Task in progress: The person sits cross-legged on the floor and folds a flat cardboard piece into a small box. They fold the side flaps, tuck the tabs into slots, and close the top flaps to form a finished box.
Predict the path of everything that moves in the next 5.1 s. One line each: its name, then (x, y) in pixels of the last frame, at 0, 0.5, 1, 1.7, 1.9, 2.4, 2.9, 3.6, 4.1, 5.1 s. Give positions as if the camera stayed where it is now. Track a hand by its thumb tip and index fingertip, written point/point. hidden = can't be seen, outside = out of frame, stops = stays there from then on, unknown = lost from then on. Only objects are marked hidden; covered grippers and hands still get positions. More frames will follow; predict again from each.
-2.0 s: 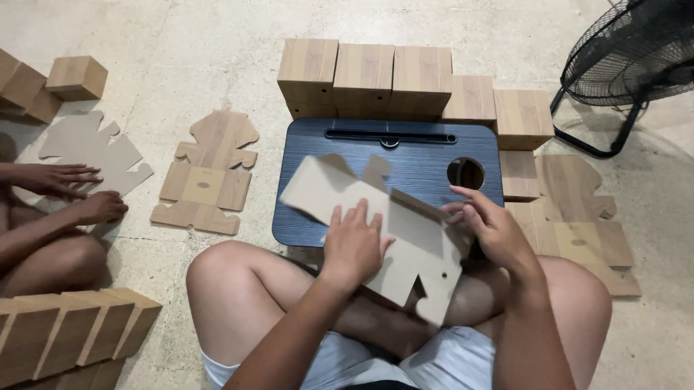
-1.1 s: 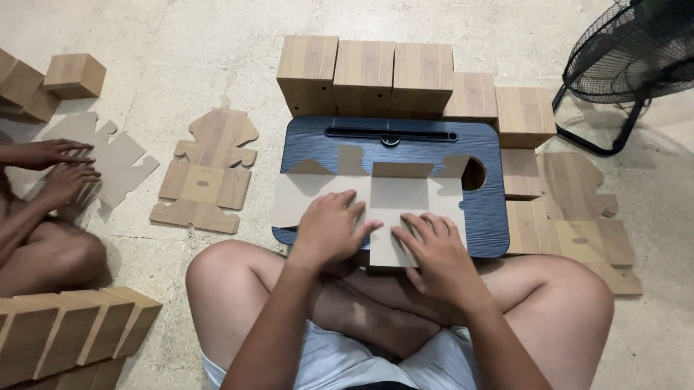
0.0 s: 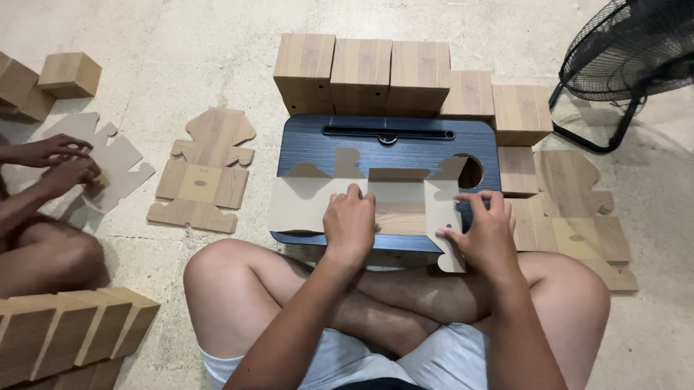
wood-grain folding cardboard box: (380, 200) (374, 200) (371, 199) (374, 198) (375, 198) (376, 196) (379, 196) (401, 197) stops
left hand: (374, 231)/(367, 207) (390, 232)/(393, 216) (420, 263)/(414, 222) (425, 264)/(426, 233) (422, 260)/(425, 233) (422, 267)/(420, 229) (318, 246)/(323, 209) (361, 222)/(348, 199) (365, 219)/(348, 198) (338, 231)/(339, 196)
right hand: (444, 235)/(459, 200) (449, 272)/(435, 224) (433, 232)/(448, 196) (440, 231)/(471, 187) (444, 233)/(476, 190) (426, 237)/(426, 229) (373, 252)/(375, 221) (382, 224)/(404, 221) stops

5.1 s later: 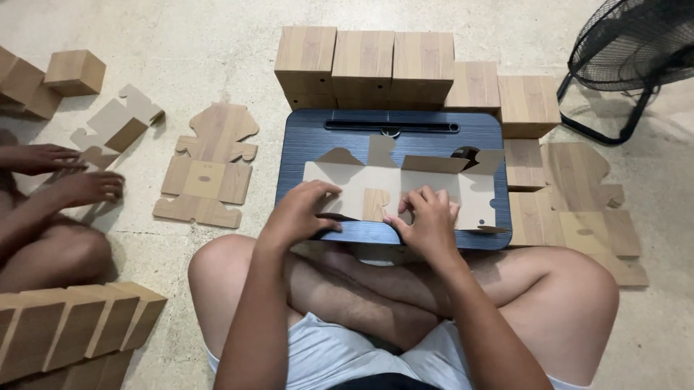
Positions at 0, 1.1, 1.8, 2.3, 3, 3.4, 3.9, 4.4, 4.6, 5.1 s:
wood-grain folding cardboard box: (403, 193) (402, 194) (403, 193) (403, 193) (405, 192) (407, 193) (384, 192) stops
left hand: (341, 228)/(341, 193) (328, 216)/(325, 204) (322, 212)/(317, 190) (308, 217)/(297, 188) (406, 231)/(409, 200) (412, 224)/(413, 211) (399, 222)/(405, 217) stops
right hand: (390, 222)/(403, 215) (388, 227)/(362, 211) (381, 233)/(358, 222) (382, 228)/(358, 223) (482, 252)/(484, 216) (474, 233)/(479, 220) (458, 234)/(457, 228) (456, 227)/(455, 224) (452, 227)/(454, 223) (438, 221)/(441, 220)

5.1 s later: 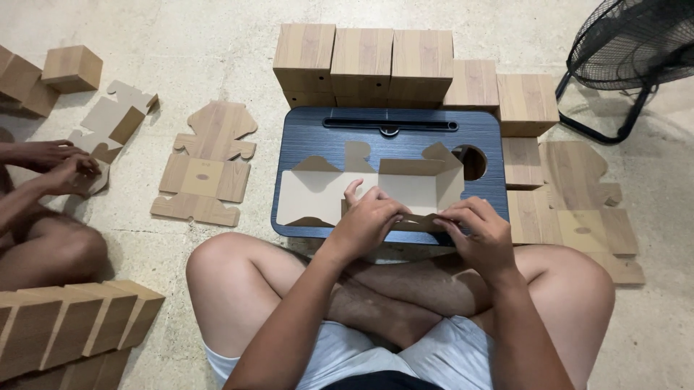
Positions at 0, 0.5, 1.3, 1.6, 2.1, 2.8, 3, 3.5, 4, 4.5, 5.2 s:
left hand: (401, 216)/(407, 213) (401, 216)/(407, 213) (400, 216)/(405, 213) (400, 216)/(405, 212) (397, 219)/(402, 214) (384, 224)/(388, 221) (382, 230)/(386, 215) (344, 224)/(346, 219) (351, 218)/(353, 216) (373, 212)/(372, 210) (385, 214)/(387, 211)
right hand: (437, 217)/(440, 216) (434, 219)/(438, 216) (431, 219)/(436, 218) (433, 217)/(436, 216) (438, 220)/(437, 219) (434, 222)/(429, 225) (427, 224)/(427, 224) (426, 221)/(420, 217) (430, 215)/(429, 213) stops

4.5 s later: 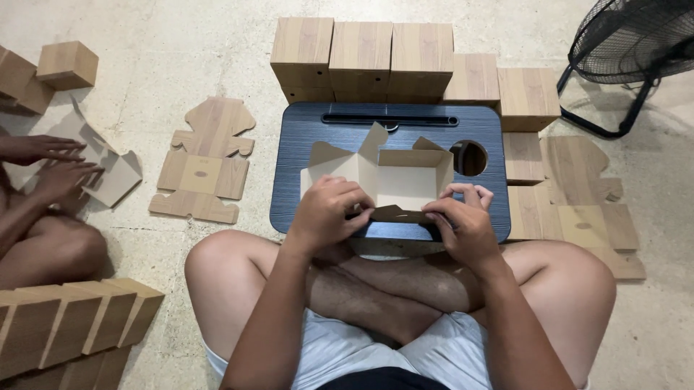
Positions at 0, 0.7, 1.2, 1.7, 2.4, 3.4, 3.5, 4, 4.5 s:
wood-grain folding cardboard box: (385, 180) (389, 180) (392, 178) (390, 169) (398, 174) (427, 180) stops
left hand: (372, 209)/(370, 207) (384, 212)/(386, 208) (393, 212)/(395, 209) (372, 188)/(372, 190) (364, 195)/(370, 176) (389, 213)/(392, 208) (386, 210)/(390, 208) (386, 203)/(388, 201) (386, 200)/(388, 197)
right hand: (428, 211)/(425, 212) (430, 212)/(425, 213) (427, 214)/(424, 213) (401, 235)/(398, 222) (449, 201)/(429, 196) (396, 231)/(400, 209) (399, 242)/(406, 210) (435, 216)/(433, 217) (432, 208)/(436, 208)

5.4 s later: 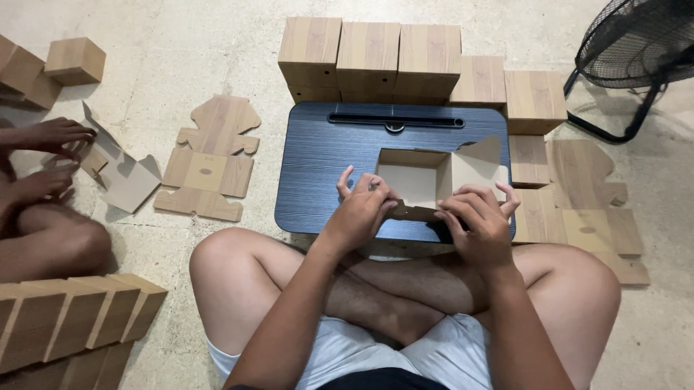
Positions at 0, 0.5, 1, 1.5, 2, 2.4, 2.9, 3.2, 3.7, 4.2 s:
left hand: (396, 204)/(396, 200) (396, 205)/(397, 203) (383, 206)/(384, 206) (382, 198)/(382, 198) (392, 203)/(393, 200) (398, 206)/(400, 203) (405, 211)/(408, 206) (399, 213)/(403, 208) (394, 211)/(401, 213) (394, 211)/(400, 211)
right hand: (439, 207)/(437, 207) (436, 208)/(431, 212) (432, 209)/(426, 213) (434, 206)/(428, 215) (431, 206)/(427, 215) (429, 207)/(427, 215) (429, 207)/(427, 215) (429, 208)/(426, 215) (427, 210)/(425, 217) (424, 212)/(418, 210)

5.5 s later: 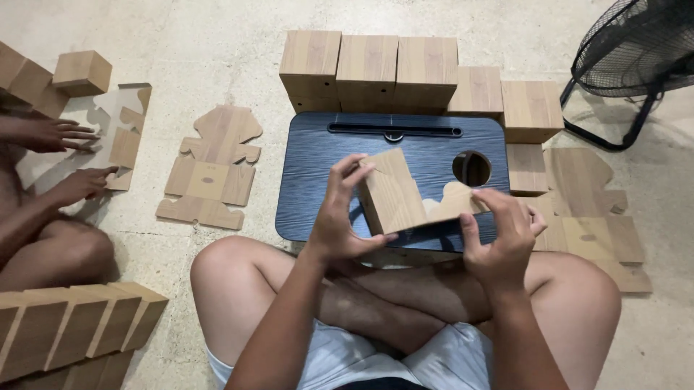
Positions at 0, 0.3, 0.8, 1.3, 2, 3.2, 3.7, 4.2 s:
wood-grain folding cardboard box: (410, 200) (418, 229) (414, 240) (414, 247) (410, 227) (406, 215) (409, 220) (413, 224)
left hand: (397, 234)/(367, 162) (395, 261)/(393, 178) (395, 269)/(405, 185) (397, 270)/(412, 191) (378, 186)/(401, 196) (412, 263)/(397, 177) (416, 263)/(403, 184) (419, 269)/(409, 188)
right hand: (461, 213)/(474, 195) (460, 237)/(458, 212) (450, 264)/(440, 231) (446, 260)/(438, 221) (411, 276)/(432, 194) (442, 245)/(437, 190) (434, 230)/(419, 225) (434, 227)/(431, 233)

